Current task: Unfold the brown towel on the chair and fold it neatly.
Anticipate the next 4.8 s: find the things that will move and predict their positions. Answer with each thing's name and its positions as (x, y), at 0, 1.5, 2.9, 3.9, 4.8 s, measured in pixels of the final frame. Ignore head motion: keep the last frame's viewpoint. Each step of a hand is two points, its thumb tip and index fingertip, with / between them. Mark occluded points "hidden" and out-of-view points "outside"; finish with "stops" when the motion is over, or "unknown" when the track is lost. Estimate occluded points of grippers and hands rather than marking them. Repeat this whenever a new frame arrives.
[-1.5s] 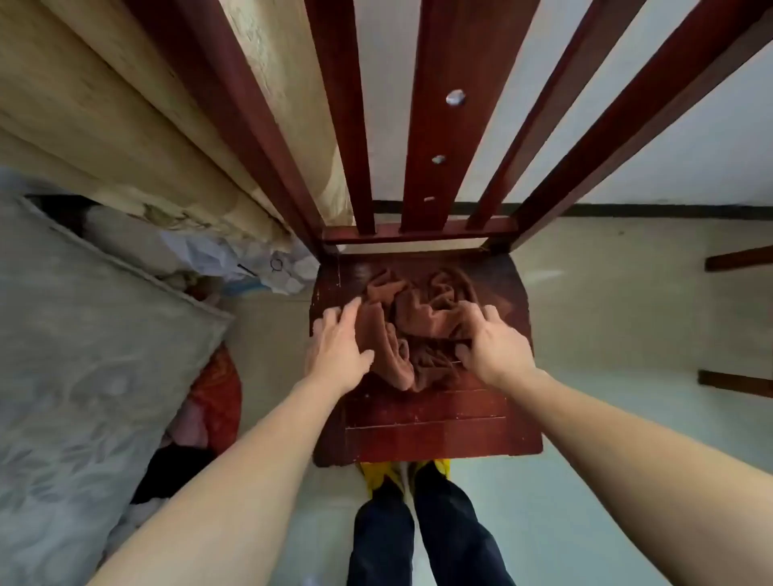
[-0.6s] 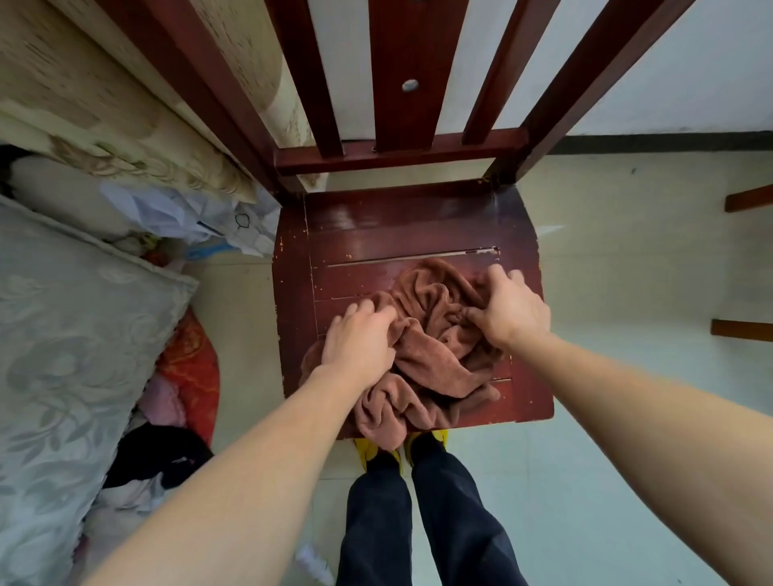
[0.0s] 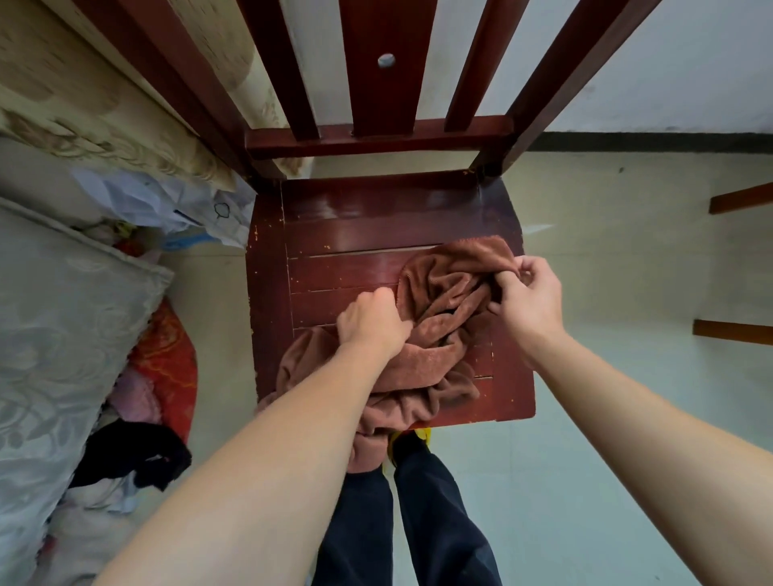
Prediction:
brown towel: (425, 338) (398, 299) (383, 302) (401, 291) (405, 293)
left hand: (412, 315)/(392, 309) (350, 275)/(347, 291) (276, 258)/(272, 275) (265, 193)/(276, 206) (377, 357)/(365, 370)
right hand: (499, 273)/(502, 268) (422, 307)/(428, 318) (442, 220)/(469, 213) (491, 216)/(514, 194) (492, 358)/(512, 368)

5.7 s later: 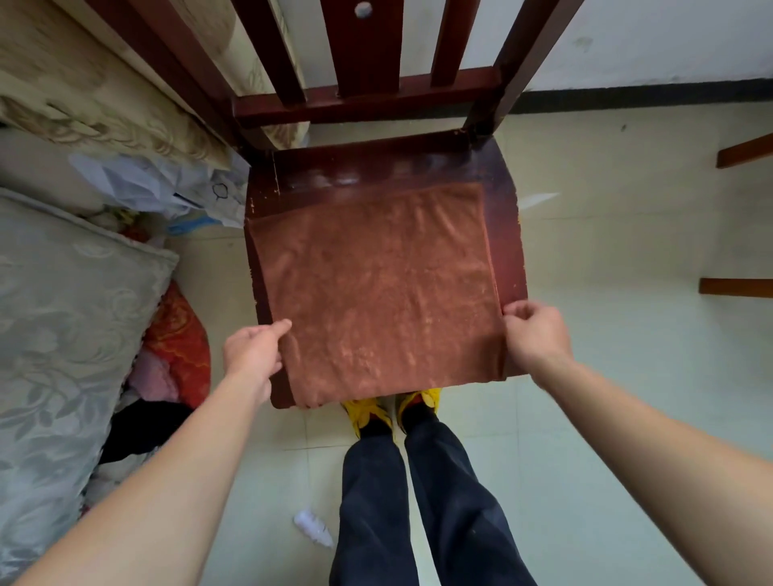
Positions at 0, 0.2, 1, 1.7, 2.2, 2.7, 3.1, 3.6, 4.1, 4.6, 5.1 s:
brown towel: (380, 292) (382, 295) (389, 274) (386, 263) (391, 264) (394, 272) (394, 268) (394, 273) (396, 268) (394, 269) (397, 323)
left hand: (289, 321)/(283, 328) (283, 268)/(270, 269) (277, 191)/(267, 205) (302, 416)/(298, 407) (325, 406)/(317, 404) (294, 349)/(289, 353) (307, 330)/(283, 332) (308, 383)/(296, 393) (291, 288)/(274, 294) (333, 399)/(330, 401) (272, 478)/(275, 474)
right hand: (506, 318)/(500, 321) (458, 236)/(474, 235) (483, 170)/(508, 161) (505, 394)/(507, 381) (494, 385)/(487, 383) (544, 313)/(541, 336) (515, 308)/(525, 302) (526, 371)/(531, 384) (516, 283)/(524, 283) (507, 368)/(517, 374) (577, 442)/(584, 449)

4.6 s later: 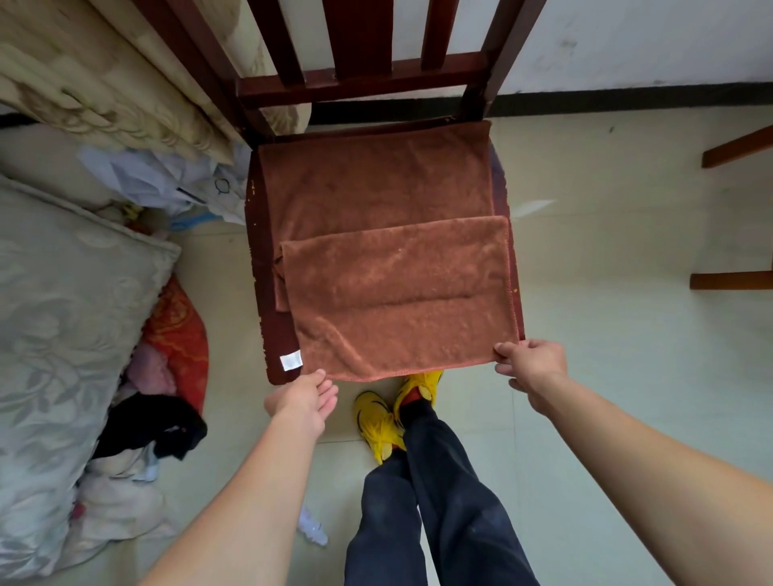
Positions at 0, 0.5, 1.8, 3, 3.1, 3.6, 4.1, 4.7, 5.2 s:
brown towel: (389, 251) (390, 291) (433, 448) (392, 275) (392, 277) (389, 274) (390, 257) stops
left hand: (328, 375)/(326, 379) (266, 435)/(270, 434) outside (263, 162)/(269, 168) (267, 162)/(275, 165) (271, 147)/(271, 157) (276, 227)/(264, 237) (311, 352)/(296, 350) (298, 362)/(292, 379)
right hand: (499, 346)/(509, 351) (564, 397)/(570, 405) outside (502, 139)/(499, 149) (496, 137)/(492, 148) (489, 132)/(491, 141) (497, 206)/(507, 211) (497, 339)/(506, 353) (507, 331)/(512, 352)

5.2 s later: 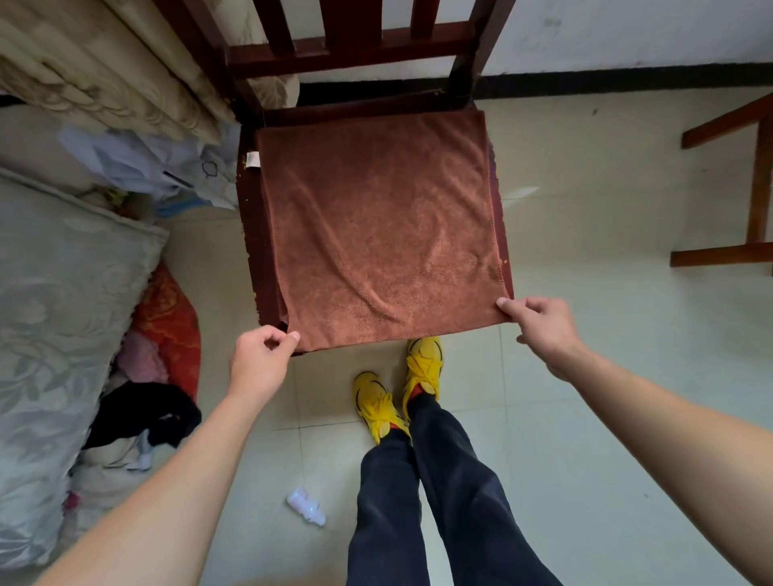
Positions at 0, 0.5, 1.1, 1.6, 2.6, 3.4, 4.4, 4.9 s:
brown towel: (384, 230) (388, 265) (388, 266) (396, 280) (393, 269) (394, 263) (384, 236) (380, 233)
left hand: (295, 334)/(290, 350) (297, 378)/(285, 388) (304, 350)/(295, 363) (303, 380)/(314, 381) (300, 253)/(273, 248) (307, 221)/(292, 206) (299, 267)/(279, 264) (312, 334)/(295, 343)
right hand: (498, 298)/(504, 318) (499, 346)/(510, 362) (513, 320)/(507, 327) (513, 325)/(518, 346) (491, 236)/(498, 233) (473, 185)/(477, 179) (523, 262)/(529, 254) (480, 337)/(485, 330)

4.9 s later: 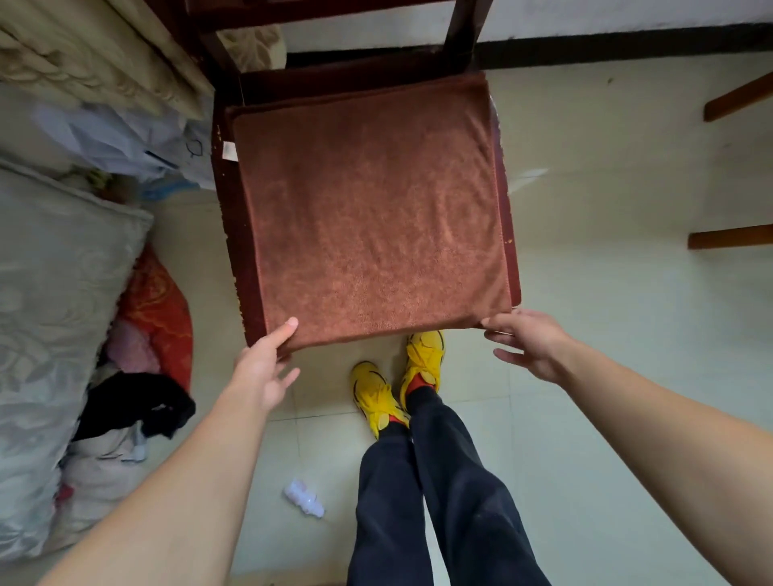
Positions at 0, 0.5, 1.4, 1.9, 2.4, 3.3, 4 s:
brown towel: (372, 211) (382, 245) (374, 217) (375, 201) (369, 195) (369, 222) (373, 218)
left hand: (299, 322)/(282, 332) (294, 367)/(294, 357) (257, 218)/(250, 204) (241, 145)/(236, 151) (273, 191)/(247, 187) (278, 302)/(254, 294) (306, 264)/(309, 261)
right hand: (481, 325)/(487, 317) (499, 339)/(501, 336) (491, 183)/(497, 179) (479, 118)/(483, 130) (462, 142)/(471, 123) (438, 237)/(448, 235) (498, 197)/(510, 199)

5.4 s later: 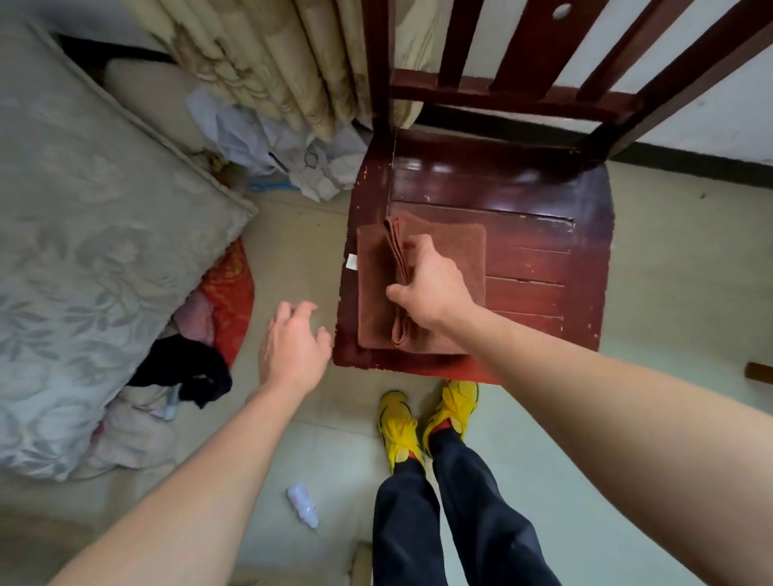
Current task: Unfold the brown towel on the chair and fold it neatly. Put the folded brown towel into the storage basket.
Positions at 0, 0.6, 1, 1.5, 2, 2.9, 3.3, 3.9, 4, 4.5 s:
brown towel: (423, 284) (419, 289) (421, 288) (495, 297) (484, 308) (477, 329) (484, 332) (534, 494) (597, 574) outside
left hand: (319, 328)/(313, 309) (382, 270)/(396, 248) (396, 279)/(395, 230) (467, 277)/(475, 274) (477, 222)/(447, 256) (461, 320)/(452, 312) (456, 332)/(485, 269) (468, 482)/(493, 453) (516, 543)/(547, 516) unknown
right hand: (391, 288)/(408, 242) (445, 257)/(448, 250) (449, 314)/(482, 300) (525, 311)/(551, 292) (547, 337)/(538, 319) (495, 378)/(497, 374) (498, 352)/(515, 313) (589, 556)/(581, 511) outside outside

